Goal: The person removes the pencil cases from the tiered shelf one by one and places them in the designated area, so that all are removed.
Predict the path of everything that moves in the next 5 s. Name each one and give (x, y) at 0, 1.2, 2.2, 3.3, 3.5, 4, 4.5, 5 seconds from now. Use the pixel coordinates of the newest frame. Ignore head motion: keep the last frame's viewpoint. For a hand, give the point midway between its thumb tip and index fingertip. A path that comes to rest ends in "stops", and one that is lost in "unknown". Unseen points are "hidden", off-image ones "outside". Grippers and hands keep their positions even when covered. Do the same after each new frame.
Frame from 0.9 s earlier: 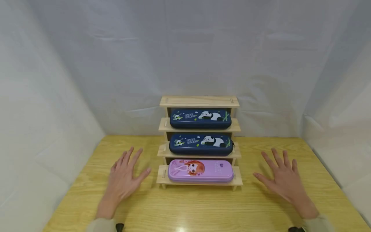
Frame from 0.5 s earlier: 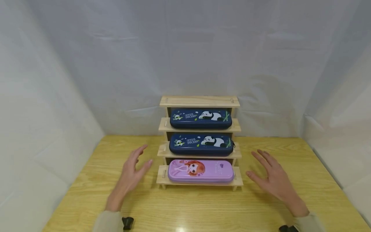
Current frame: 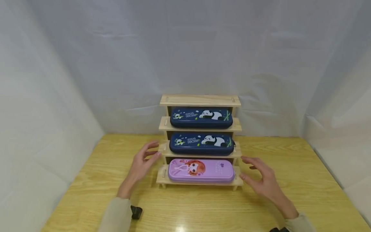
purple pencil case with cartoon girl: (201, 170) (202, 171) (209, 174) (226, 175) (232, 175) (242, 175) (253, 175) (262, 177)
right hand: (235, 165) (222, 172) (224, 174) (239, 178) (245, 178) (256, 179) (268, 179) (277, 182)

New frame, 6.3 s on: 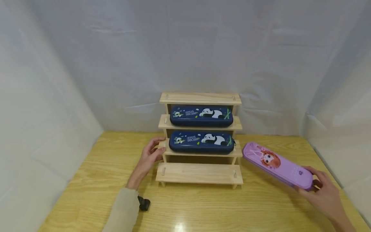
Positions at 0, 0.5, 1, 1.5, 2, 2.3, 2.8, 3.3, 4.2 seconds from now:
purple pencil case with cartoon girl: (276, 165) (270, 155) (266, 152) (264, 152) (262, 152) (259, 153) (257, 150) stops
right hand: (291, 175) (282, 168) (275, 164) (270, 164) (265, 166) (261, 168) (259, 165) (255, 154) (232, 146)

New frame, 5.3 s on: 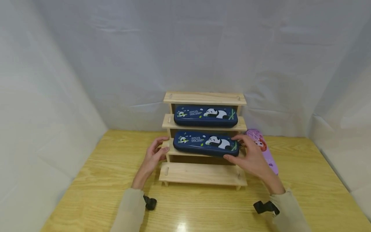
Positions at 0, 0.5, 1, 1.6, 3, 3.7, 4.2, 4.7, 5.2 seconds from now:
navy panda pencil case: (206, 142) (208, 145) (211, 149) (221, 154) (251, 157) (264, 159) (276, 159) (286, 157) (295, 154)
right hand: (222, 147) (221, 149) (225, 154) (235, 160) (265, 166) (278, 169) (290, 171) (300, 172) (306, 171)

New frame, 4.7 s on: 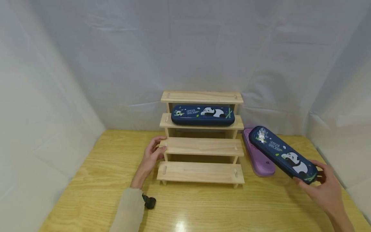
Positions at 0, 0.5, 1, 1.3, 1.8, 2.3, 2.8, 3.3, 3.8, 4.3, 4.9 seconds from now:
navy panda pencil case: (282, 154) (290, 151) (295, 153) (294, 153) (291, 152) (285, 152) (282, 152) stops
right hand: (294, 168) (300, 167) (303, 165) (302, 164) (293, 161) (287, 163) (284, 162) (276, 148) (256, 137) (242, 128) (226, 119)

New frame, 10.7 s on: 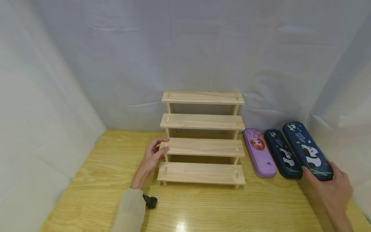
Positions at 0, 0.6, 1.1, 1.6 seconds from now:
navy panda pencil case: (307, 150) (313, 154) (315, 158) (314, 158)
right hand: (307, 164) (317, 165) stops

